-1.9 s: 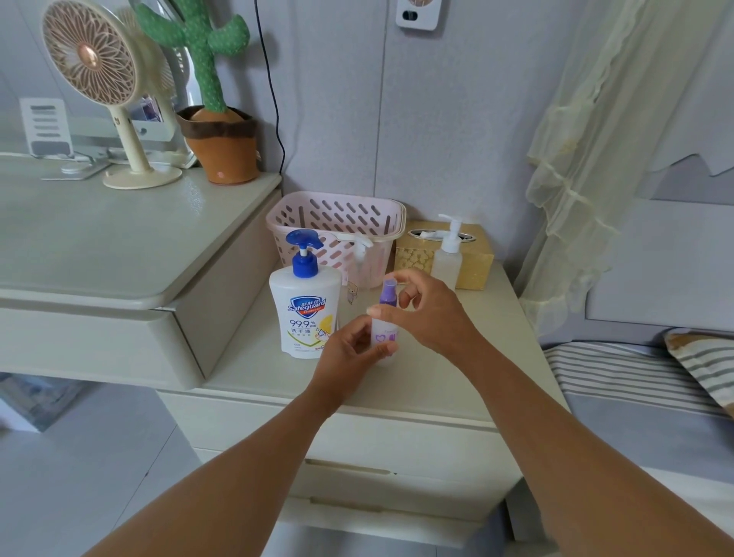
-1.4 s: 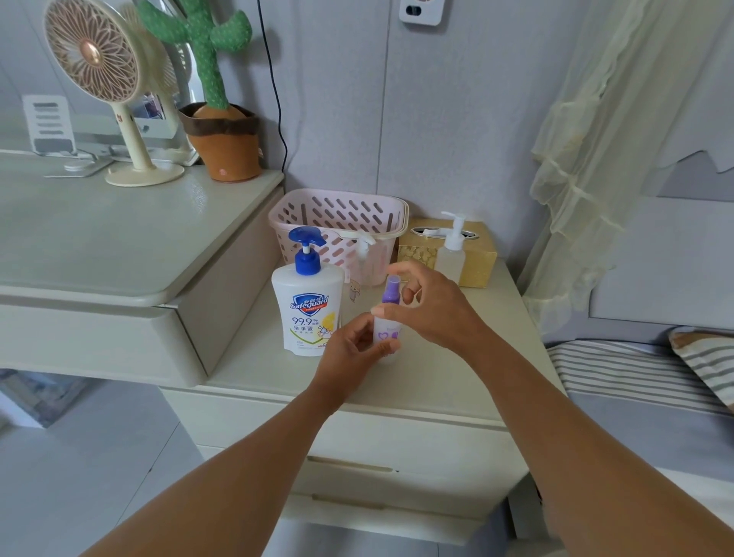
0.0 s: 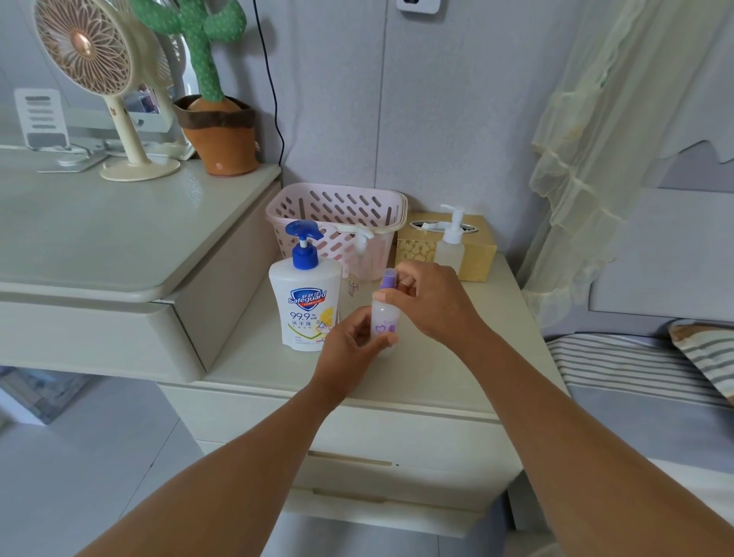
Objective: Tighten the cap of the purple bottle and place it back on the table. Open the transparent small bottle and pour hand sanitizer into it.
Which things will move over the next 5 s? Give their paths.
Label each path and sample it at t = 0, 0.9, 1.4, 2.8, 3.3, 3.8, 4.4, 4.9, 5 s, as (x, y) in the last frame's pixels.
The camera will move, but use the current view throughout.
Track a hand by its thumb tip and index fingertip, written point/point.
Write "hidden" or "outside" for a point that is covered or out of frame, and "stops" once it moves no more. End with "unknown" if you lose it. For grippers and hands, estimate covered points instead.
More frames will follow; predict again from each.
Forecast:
small purple spray bottle: (385, 314) (405, 298) (416, 270) stops
small transparent bottle with cartoon sticker: (357, 271) (357, 271) (357, 271) (373, 277) (403, 320) (402, 328) (400, 352) (376, 384) (373, 391)
white pump cap with tube: (361, 237) (361, 237) (361, 237) (378, 249) (411, 284) (424, 282) (416, 297) (399, 296) (393, 302)
left hand: (397, 332)/(391, 313) (412, 322)/(399, 308) (423, 288)/(408, 277) (385, 281)/(371, 277) (424, 332)/(401, 320) (428, 345)/(408, 328) (419, 372)/(405, 355) (400, 394)/(384, 362) (396, 399)/(384, 371)
right hand: (376, 290)/(394, 291) (453, 316)/(453, 321) (457, 315)/(456, 325) (449, 320)/(452, 327) (443, 318)/(443, 316) (395, 294)/(435, 307) (405, 311)/(407, 285) (377, 317)/(386, 302) (380, 323)/(379, 306)

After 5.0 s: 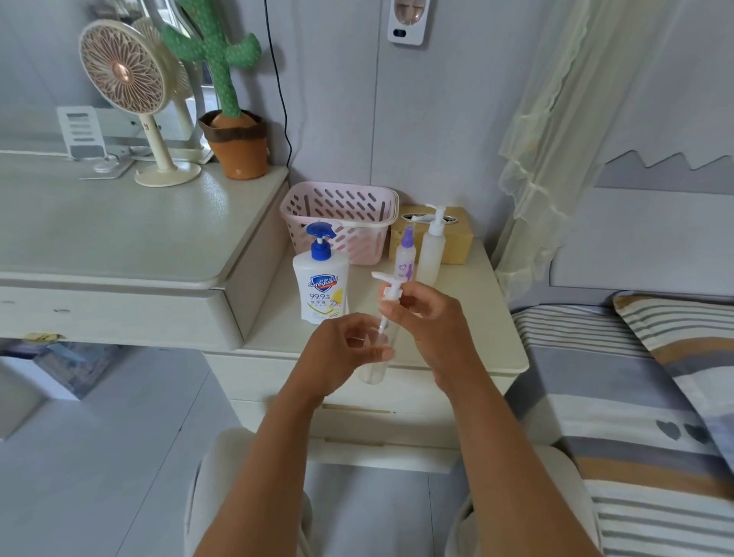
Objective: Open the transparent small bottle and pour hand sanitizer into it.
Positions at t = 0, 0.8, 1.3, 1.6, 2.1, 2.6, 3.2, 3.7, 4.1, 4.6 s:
small transparent bottle with cartoon sticker: (380, 345) (378, 346) (382, 343) (384, 345) (381, 339) (339, 342) (352, 319) (347, 311) (359, 312) (383, 295)
white pump cap with tube: (392, 286) (404, 286) (405, 281) (412, 287) (419, 302) (447, 282) (439, 311) (390, 293) (399, 295) (399, 295)
left hand: (394, 350)/(386, 333) (396, 346)/(384, 324) (401, 346)/(386, 321) (404, 350)/(389, 324) (395, 357)/(378, 327) (350, 359)/(339, 333) (366, 323)/(352, 310) (361, 315)/(346, 302) (383, 302)/(354, 306) (323, 237)/(305, 214)
right hand: (383, 300)/(382, 289) (384, 296)/(397, 270) (391, 296)/(406, 270) (391, 298)/(407, 281) (393, 308)/(400, 297) (420, 282)/(431, 271) (428, 310)/(431, 303) (394, 300)/(399, 280) (354, 348)/(372, 316) (378, 327)/(390, 307)

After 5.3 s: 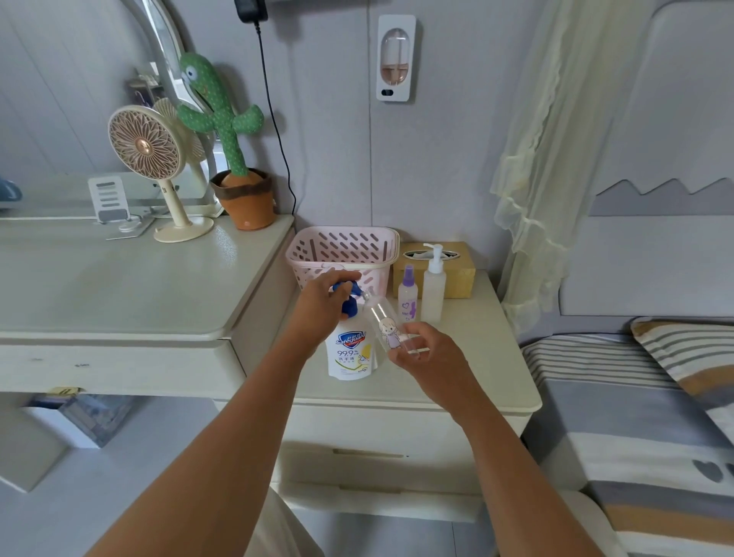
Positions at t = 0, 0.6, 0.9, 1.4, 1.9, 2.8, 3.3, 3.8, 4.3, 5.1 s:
small transparent bottle with cartoon sticker: (388, 325) (390, 322) (391, 321) (398, 316) (397, 311) (393, 313) (393, 316) (390, 320) stops
left hand: (344, 282)/(359, 276) (347, 281)/(358, 275) (358, 315)/(350, 280) (355, 324)/(350, 294) (354, 323)/(352, 292) (360, 256)/(351, 257) (359, 270)/(359, 266) (359, 280)/(362, 270) (368, 275)/(366, 270) (376, 267)/(369, 256)
right hand: (390, 346)/(396, 326) (396, 338)/(402, 317) (398, 335)/(402, 313) (405, 321)/(407, 301) (410, 315)/(408, 298) (401, 319)/(400, 297) (406, 319)/(398, 303) (396, 323)/(394, 308) stops

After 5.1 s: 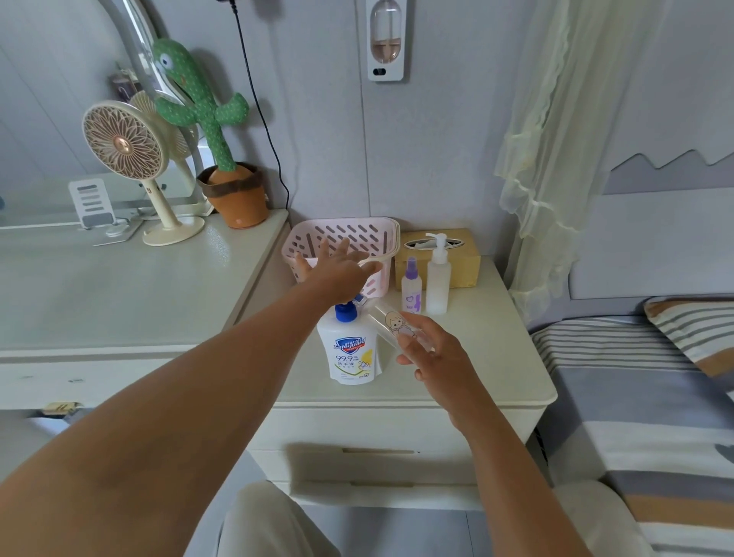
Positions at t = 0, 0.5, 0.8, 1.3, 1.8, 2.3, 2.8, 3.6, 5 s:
right hand: (401, 329)/(397, 311) (400, 330)/(397, 313) (401, 336)/(397, 316) (401, 335)/(397, 316) (398, 338)/(395, 319) (398, 341)/(395, 319) (398, 336)/(395, 318) (394, 337)/(394, 317) (395, 343)/(394, 322)

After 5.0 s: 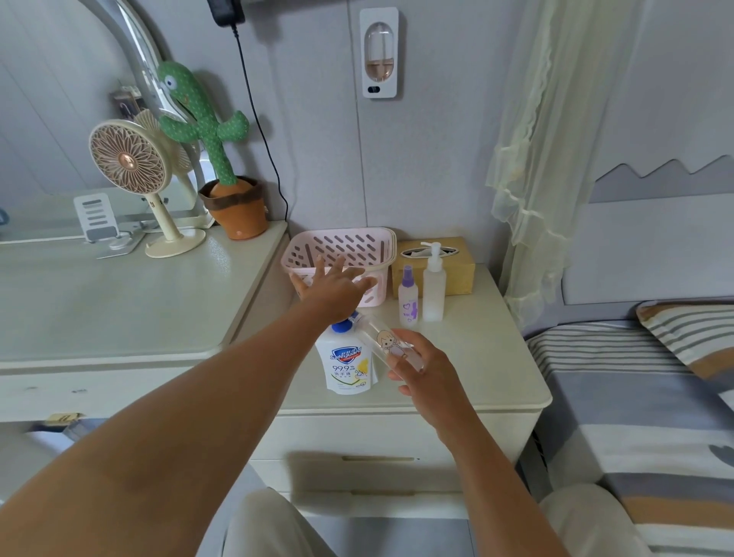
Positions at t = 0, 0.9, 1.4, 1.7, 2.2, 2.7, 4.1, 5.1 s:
left hand: (371, 277)/(364, 268) (374, 274)/(367, 261) (374, 272)/(368, 259) (372, 277)/(368, 271) (371, 277)/(371, 271) (375, 275)/(371, 267) (377, 274)/(367, 251) (372, 274)/(362, 251)

